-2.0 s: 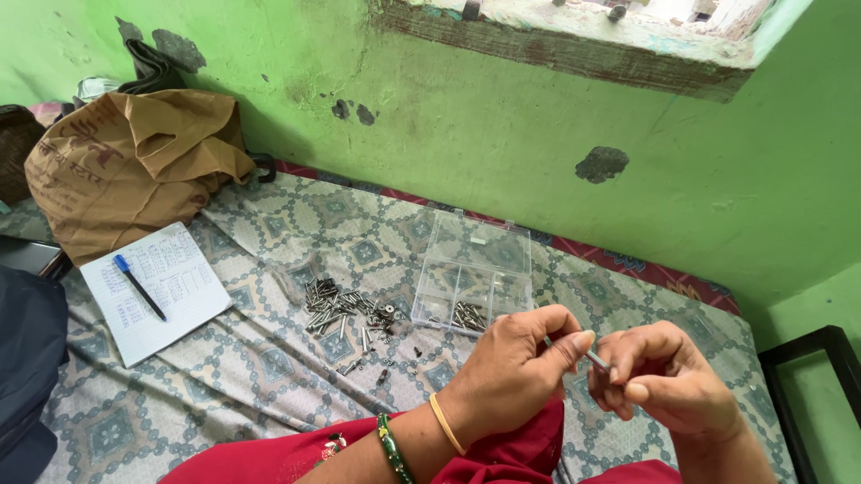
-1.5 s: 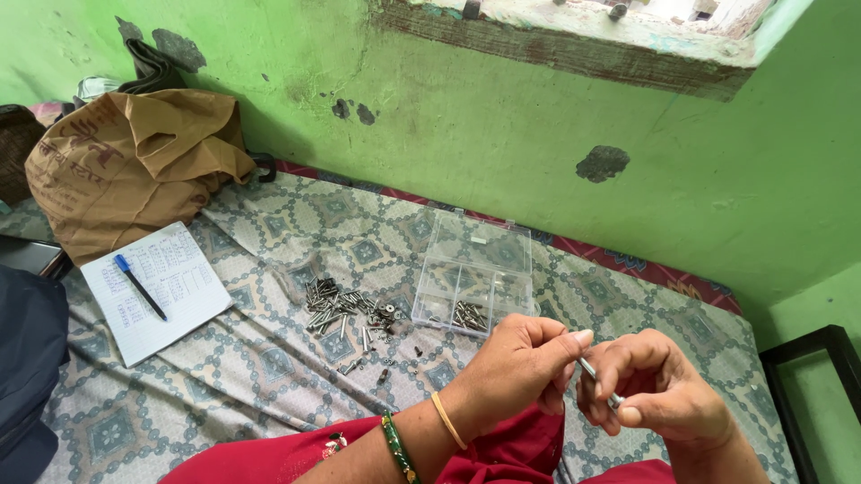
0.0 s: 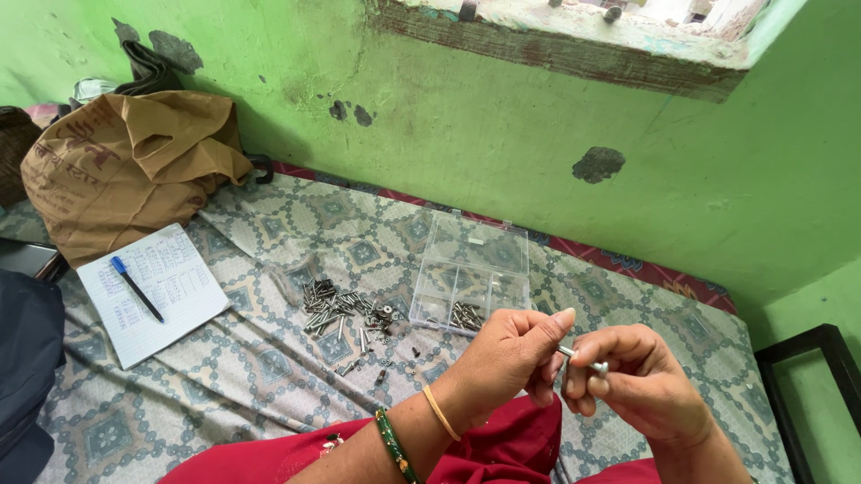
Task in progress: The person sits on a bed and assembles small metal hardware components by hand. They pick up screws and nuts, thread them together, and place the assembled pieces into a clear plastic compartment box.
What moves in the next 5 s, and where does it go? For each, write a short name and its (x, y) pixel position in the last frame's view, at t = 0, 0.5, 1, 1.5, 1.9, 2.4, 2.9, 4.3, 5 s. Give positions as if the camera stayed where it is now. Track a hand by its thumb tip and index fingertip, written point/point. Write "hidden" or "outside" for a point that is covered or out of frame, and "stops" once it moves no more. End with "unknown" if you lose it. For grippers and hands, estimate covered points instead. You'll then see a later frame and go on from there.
long silver screw: (581, 359) (608, 334) (575, 322) (580, 339) (562, 320) (569, 327) (560, 319) (578, 348) (579, 348)
left hand: (560, 311)/(554, 363) (575, 327)/(568, 342) (592, 344)/(574, 306) (574, 347)/(580, 334) (559, 322)/(541, 322) (565, 310)/(542, 350) (558, 317)/(548, 326) (586, 366)/(583, 356) (592, 366)/(591, 357)
right hand: (602, 381)/(582, 360) (618, 341)/(592, 326) (581, 334)/(567, 334) (598, 334)/(573, 354) (591, 328)/(569, 329) (593, 327)/(571, 333) (578, 332)/(566, 322) (566, 345)/(561, 326) (565, 348)/(564, 332)

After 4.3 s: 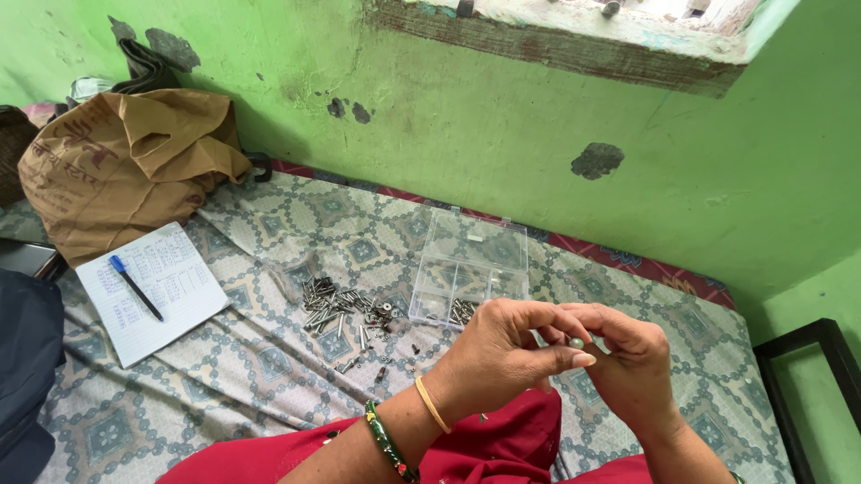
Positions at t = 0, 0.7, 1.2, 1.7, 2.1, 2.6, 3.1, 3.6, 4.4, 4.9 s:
long silver screw: (577, 343) (579, 343) (577, 345) (576, 325) (574, 328) (559, 320) (554, 320) (552, 318) (556, 327) (529, 311)
left hand: (585, 361)/(582, 351) (591, 360)/(590, 352) (590, 358)/(585, 352) (560, 316)/(568, 320) (559, 331)/(563, 324) (552, 327)/(553, 320) (555, 323)/(551, 316) (558, 328)/(554, 318) (565, 339)/(562, 330) (538, 313)/(532, 314)
right hand: (566, 340)/(561, 321) (565, 344)/(564, 327) (565, 344)/(563, 325) (568, 335)/(567, 319) (572, 338)/(575, 320) (587, 331)/(585, 317) (577, 335)/(575, 320) (571, 333)/(569, 315) (564, 340)/(561, 320) (546, 338)/(541, 320)

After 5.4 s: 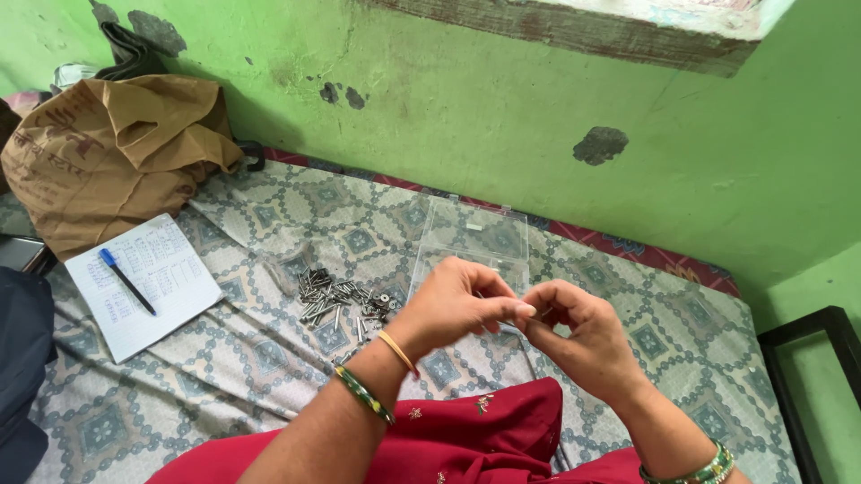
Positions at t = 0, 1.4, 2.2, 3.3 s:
long silver screw: (522, 315) (507, 328) hidden hidden
silver round-head screw: hidden hidden (494, 284) (535, 309)
left hand: (525, 306)/(512, 309) (335, 324)/(332, 320) (491, 282)/(489, 283) (528, 312)/(530, 306)
right hand: (522, 321)/(524, 311) (518, 324)/(510, 321) (514, 291)/(507, 276) (526, 320)/(530, 298)

